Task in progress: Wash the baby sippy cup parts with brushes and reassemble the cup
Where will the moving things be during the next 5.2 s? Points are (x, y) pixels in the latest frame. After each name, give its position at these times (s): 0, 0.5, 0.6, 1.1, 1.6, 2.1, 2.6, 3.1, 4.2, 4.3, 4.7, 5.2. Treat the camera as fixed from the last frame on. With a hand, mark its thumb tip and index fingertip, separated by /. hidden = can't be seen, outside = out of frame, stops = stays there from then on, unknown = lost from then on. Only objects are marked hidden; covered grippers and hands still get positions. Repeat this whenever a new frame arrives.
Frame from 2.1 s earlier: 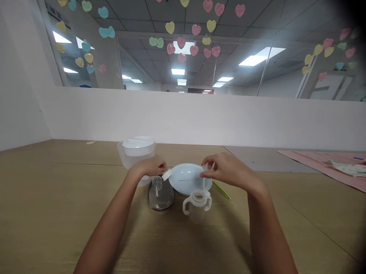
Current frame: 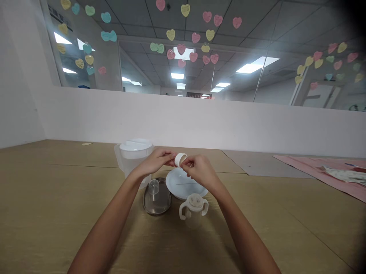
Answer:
white screw collar ring: (181, 160) (179, 161) (180, 167) (189, 164) (192, 180) (195, 198) (194, 201) stops
clear dome cap: (154, 186) (154, 186) (154, 186) (154, 186) (154, 186) (154, 186) (154, 186) (154, 186) (154, 186) (154, 186) (158, 178) (191, 195)
left hand: (180, 154)/(182, 160) (177, 156)/(179, 159) (178, 160)/(180, 164) (190, 162)/(188, 165) (194, 188)/(192, 168) (194, 213)/(191, 191) (194, 214)/(189, 197) (195, 217)/(190, 197) (190, 214)/(186, 186) (179, 200)/(176, 178) (160, 182)/(162, 172) (189, 200)/(193, 185)
right hand: (184, 165)/(182, 170) (214, 156)/(212, 153) (219, 162)/(218, 160) (183, 163)/(180, 158) unknown

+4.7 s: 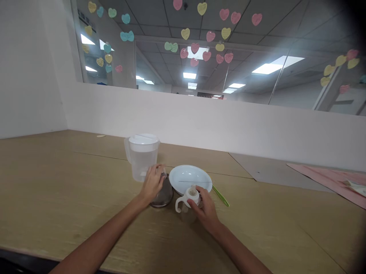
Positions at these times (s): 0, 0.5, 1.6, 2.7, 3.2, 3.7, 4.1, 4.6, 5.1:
white screw collar ring: (192, 196) (193, 196) (191, 196) (191, 198) (190, 198) (190, 198) (190, 201) (190, 196) (193, 186)
clear dome cap: (162, 172) (192, 191) (192, 191) (206, 175) (199, 184) stops
clear silicone nipple spout: (193, 190) hidden (192, 192) (191, 191) (191, 191) (190, 192) (191, 194) (191, 189) (194, 182)
left hand: (163, 176)/(166, 167) (190, 196)/(194, 182) (188, 204)/(187, 181) (191, 207)/(191, 188) (191, 207)/(190, 189) (193, 209)/(190, 190) (192, 216)/(188, 181) (192, 211)/(188, 182) (193, 211)/(187, 182)
right hand: (190, 200)/(193, 189) (190, 201)/(199, 179) (194, 201)/(199, 182) (208, 187)/(212, 174) (200, 190)/(193, 184) (194, 200)/(192, 191) (193, 201)/(191, 188) (197, 195)/(201, 174) (195, 193)/(193, 179)

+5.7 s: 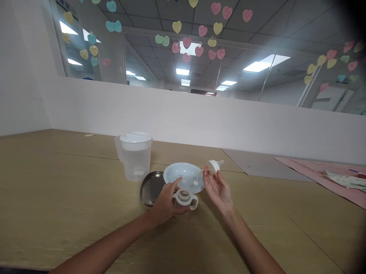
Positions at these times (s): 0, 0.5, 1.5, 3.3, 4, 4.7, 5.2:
white screw collar ring: (214, 166) (198, 174) (199, 181) (191, 188) hidden hidden hidden
weighted straw with round disc top: (200, 173) (191, 182) hidden (177, 179) stops
translucent pitcher with white lid: (136, 156) (136, 156) (136, 156) (139, 154) (155, 145) (152, 156) (142, 157)
clear silicone nipple spout: (220, 163) (200, 168) (196, 176) hidden hidden hidden hidden
left hand: (189, 209)/(181, 179) (189, 207)/(182, 180) (198, 169)/(201, 175) (133, 133)/(125, 129) (163, 140)/(159, 122) (152, 132)/(148, 124) unknown
right hand: (215, 170)/(211, 167) (199, 177)/(199, 170) (196, 189)/(202, 174) (199, 185)/(195, 183) (190, 200)/(187, 191) (195, 195)/(191, 188) (213, 176)/(212, 172)

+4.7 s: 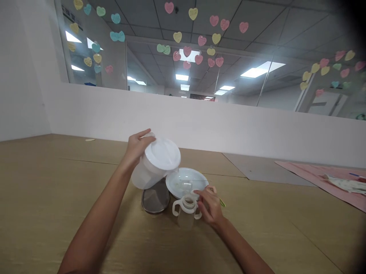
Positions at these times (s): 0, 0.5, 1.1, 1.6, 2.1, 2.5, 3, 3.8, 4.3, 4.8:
clear dome cap: (187, 186) (187, 186) (187, 186) (187, 186) (187, 186) (187, 186) (187, 186) (187, 186) (190, 177) (187, 173)
weighted straw with round disc top: (180, 183) (180, 183) (180, 183) (192, 187) (187, 175) (186, 163) (179, 157) hidden hidden hidden
translucent pitcher with white lid: (156, 162) (146, 163) (134, 164) stops
yellow sponge brush with green handle: (221, 201) (221, 201) (210, 178) (221, 170) (204, 173) (207, 171) (197, 181) (201, 174) (204, 172) (200, 178)
right hand: (199, 202)/(194, 194) (216, 182)/(215, 177) (213, 190)/(210, 189) (222, 184)/(219, 180) (212, 187)/(209, 181) (213, 188)/(209, 183) (211, 188)/(208, 188) (215, 186)/(209, 181) (218, 185)/(212, 178) (217, 189)/(209, 179)

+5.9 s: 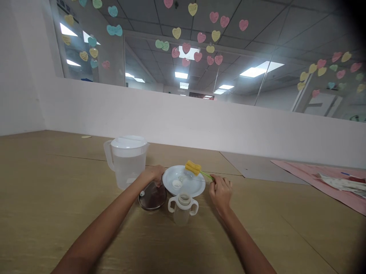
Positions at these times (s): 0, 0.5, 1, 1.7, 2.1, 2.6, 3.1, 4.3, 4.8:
white screw collar ring: (177, 184) (177, 184) (177, 184) (177, 184) (177, 184) (177, 184) (184, 175) (157, 192) (157, 192)
yellow sponge brush with green handle: (200, 172) (200, 173) (198, 174) (199, 177) (198, 178) (198, 178) (199, 174) (197, 176) (211, 164)
clear silicone nipple spout: (182, 179) (182, 179) (178, 177) (170, 173) (157, 186) (158, 192) (158, 192) hidden hidden
left hand: (158, 187)/(164, 179) (161, 183)/(170, 171) (180, 178)/(184, 178) (171, 174)/(173, 173) (157, 188)/(160, 182) (174, 179)/(173, 180) (183, 172)/(183, 173) (159, 194)/(160, 187) (183, 219)/(195, 199)

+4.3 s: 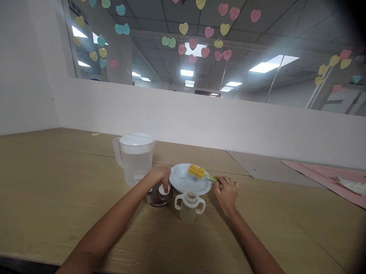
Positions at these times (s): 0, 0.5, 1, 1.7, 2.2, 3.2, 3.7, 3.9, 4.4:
clear sippy cup body with white handles: (189, 208) (191, 210) (186, 161) (182, 163) (195, 177) (195, 207) stops
weighted straw with round disc top: (155, 184) (155, 184) (155, 184) (155, 184) (155, 184) (155, 184) (153, 184) (153, 185) (187, 157)
yellow sponge brush with green handle: (204, 175) (219, 163) (206, 168) (205, 173) (214, 185) (216, 194) (216, 194) (216, 194) hidden
thin wire straw brush: (189, 178) (189, 178) (189, 178) hidden hidden (187, 165) (189, 166) (199, 158) (245, 161)
left hand: (166, 191)/(166, 184) (190, 217)/(202, 198) (193, 170)/(194, 152) (187, 163)/(194, 161) (202, 173)/(197, 154) (176, 168)/(174, 168) unknown
right hand: (219, 181)/(214, 179) (226, 179)/(223, 171) (220, 185)/(216, 176) (219, 182)/(216, 177) (220, 190)/(219, 191) (193, 162)/(193, 162) (186, 165)/(187, 170) (193, 152)/(193, 160) (222, 156)/(211, 162)

